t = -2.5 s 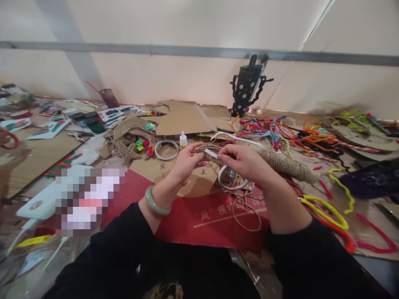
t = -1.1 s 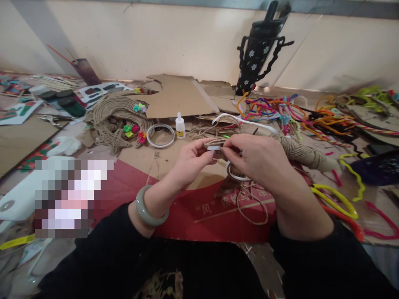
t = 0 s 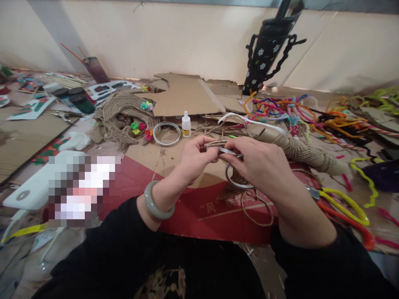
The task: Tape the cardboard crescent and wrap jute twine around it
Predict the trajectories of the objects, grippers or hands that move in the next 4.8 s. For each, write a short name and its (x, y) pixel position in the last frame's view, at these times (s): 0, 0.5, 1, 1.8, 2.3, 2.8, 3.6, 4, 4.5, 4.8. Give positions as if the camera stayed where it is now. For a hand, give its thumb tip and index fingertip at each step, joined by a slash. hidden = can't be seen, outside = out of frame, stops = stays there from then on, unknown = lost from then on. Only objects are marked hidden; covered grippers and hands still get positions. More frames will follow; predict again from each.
twine-edged cardboard crescent: (236, 171) (234, 168) (235, 172) (234, 186) (236, 179) (233, 168) (234, 162) (231, 159) stops
white tape roll: (241, 174) (239, 172) (238, 175) (239, 187) (238, 180) (238, 172) (236, 164) (235, 163) (236, 165) (236, 167)
left hand: (222, 149)/(217, 146) (215, 148)/(212, 143) (218, 155)/(215, 148) (223, 169)/(226, 170) (221, 168)/(224, 166) (211, 158)/(214, 155) (221, 150)/(222, 155) (218, 150)/(219, 156) (217, 152)/(214, 156) (221, 154)/(216, 161)
right hand: (224, 152)/(230, 150) (234, 153)/(234, 152) (231, 154)/(231, 154) (225, 168)/(225, 167) (233, 161)/(226, 161) (241, 156)/(233, 153) (240, 149)/(233, 147) (239, 148)/(233, 145) (239, 149)/(232, 147) (238, 149)/(230, 148)

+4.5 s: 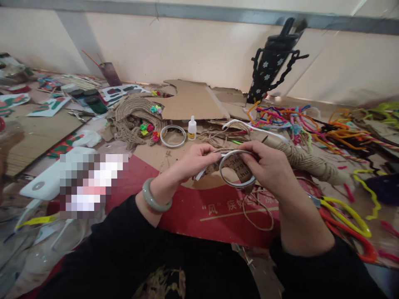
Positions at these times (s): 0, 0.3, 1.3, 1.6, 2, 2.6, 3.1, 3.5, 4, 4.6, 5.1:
twine-edged cardboard crescent: (233, 164) (233, 165) (228, 157) (230, 158) (231, 159) (228, 164) (220, 161) (219, 161) (217, 163) (215, 172) (212, 167)
white tape roll: (238, 169) (239, 170) (243, 172) (242, 172) (242, 171) (242, 175) (242, 177) (241, 174) (239, 176) (241, 181) (241, 177)
left hand: (221, 155)/(218, 160) (225, 158)/(219, 164) (215, 151)/(211, 157) (216, 153)/(218, 150) (221, 152)/(216, 152) (229, 157)/(223, 164) (224, 155)/(222, 160) (225, 156)/(223, 160) (223, 159)/(222, 162) (229, 164)/(223, 172) (220, 156)/(215, 162)
right hand: (242, 154)/(235, 152) (241, 154)/(233, 153) (243, 156)/(235, 153) (242, 154)/(235, 153) (243, 155)/(238, 155) (240, 156)/(238, 158) (240, 158)/(236, 154) (242, 156)/(240, 157) (239, 157)/(237, 159) (236, 162)/(235, 164) (243, 161)/(237, 159)

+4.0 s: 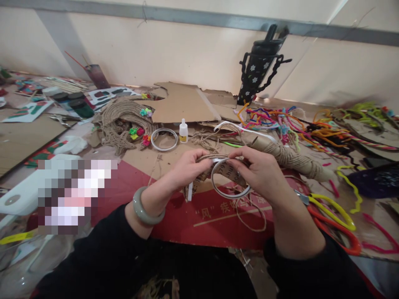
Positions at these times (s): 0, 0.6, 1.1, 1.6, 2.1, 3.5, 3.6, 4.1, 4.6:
twine-edged cardboard crescent: (208, 166) (206, 176) (204, 170) (204, 174) (203, 174) (200, 171) (199, 171) (201, 179) (199, 179)
left hand: (214, 162)/(213, 165) (220, 166)/(215, 174) (211, 158)/(207, 165) (218, 158)/(209, 169) (216, 159)/(211, 170) (212, 158)/(206, 164) (211, 156)/(206, 162) (215, 157)/(213, 167) (214, 159)/(212, 166)

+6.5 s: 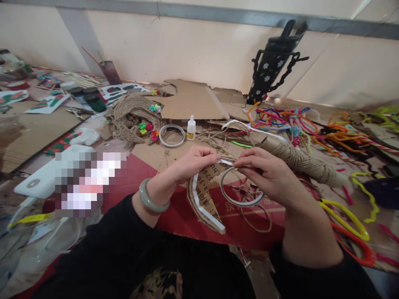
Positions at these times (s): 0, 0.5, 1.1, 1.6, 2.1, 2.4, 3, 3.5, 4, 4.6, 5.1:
twine-edged cardboard crescent: (203, 181) (203, 183) (206, 190) (206, 189) (207, 190) (208, 190) (207, 190) (212, 197) (224, 205) (209, 195) (208, 191)
white tape roll: (242, 185) (242, 185) (238, 177) (239, 174) (239, 174) (239, 174) (239, 174) (239, 174) (239, 174) (239, 174) (250, 165)
left hand: (223, 157)/(217, 165) (225, 163)/(221, 167) (224, 166)/(223, 168) (227, 167)/(229, 166) (228, 166)/(230, 166) (231, 167)/(229, 165) (228, 165)/(223, 169) (227, 160)/(221, 168) (226, 155)/(220, 162) (222, 159)/(218, 166) (215, 150)/(210, 159)
right hand: (243, 166)/(233, 167) (240, 168)/(230, 169) (233, 166)/(232, 165) (236, 165)/(234, 170) (238, 162)/(237, 168) (234, 162)/(235, 167) (231, 163)/(229, 167) (231, 160)/(230, 166) (228, 155)/(228, 162) (226, 157)/(223, 154) (251, 139)/(248, 145)

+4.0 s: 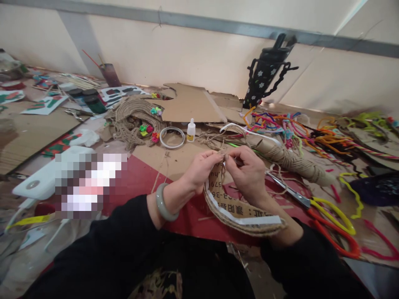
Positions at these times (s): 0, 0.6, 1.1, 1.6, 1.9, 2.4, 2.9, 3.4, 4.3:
twine-edged cardboard crescent: (224, 203) (210, 194) (209, 190) (201, 191) (206, 193) (198, 205) (197, 190) (209, 174) (200, 186)
white tape roll: (238, 174) (238, 174) (247, 166) (233, 166) (224, 164) (221, 175) (218, 167) (225, 162) hidden
left hand: (226, 156)/(220, 162) (221, 159)/(218, 167) (216, 151)/(210, 159) (210, 146)/(200, 153) (219, 154)/(214, 158) (219, 159)/(211, 168) (212, 148)/(204, 156) (202, 133)/(201, 144) (217, 156)/(213, 158)
right hand: (227, 156)/(228, 163) (225, 158)/(222, 155) (248, 141)/(245, 146) (233, 155)/(231, 146) (227, 155)/(222, 144) (232, 153)/(229, 154) (238, 152)/(235, 146) (232, 159)/(229, 156) (222, 152)/(223, 164)

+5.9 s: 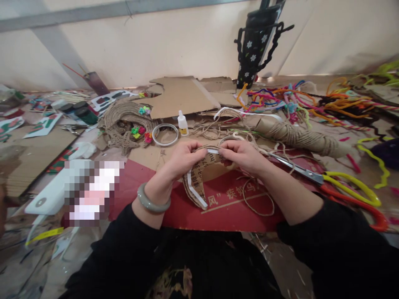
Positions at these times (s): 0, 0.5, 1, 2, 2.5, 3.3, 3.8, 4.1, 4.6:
twine-edged cardboard crescent: (199, 166) (206, 153) (212, 154) (216, 147) (218, 145) (222, 141) (229, 135) (232, 127) (219, 155)
left hand: (209, 150)/(204, 154) (208, 148)/(205, 152) (209, 149)/(206, 152) (208, 145)/(203, 151) (207, 146)/(202, 151) (206, 142)/(200, 148) (205, 143)/(201, 149) (202, 141)/(199, 145) (197, 134)/(193, 141)
right hand: (216, 150)/(220, 156) (220, 145)/(222, 151) (220, 147)/(222, 152) (224, 141)/(224, 146) (227, 138)/(227, 143) (232, 133)/(233, 137) (239, 127)/(239, 132) (243, 123)/(244, 127) (219, 152)/(223, 156)

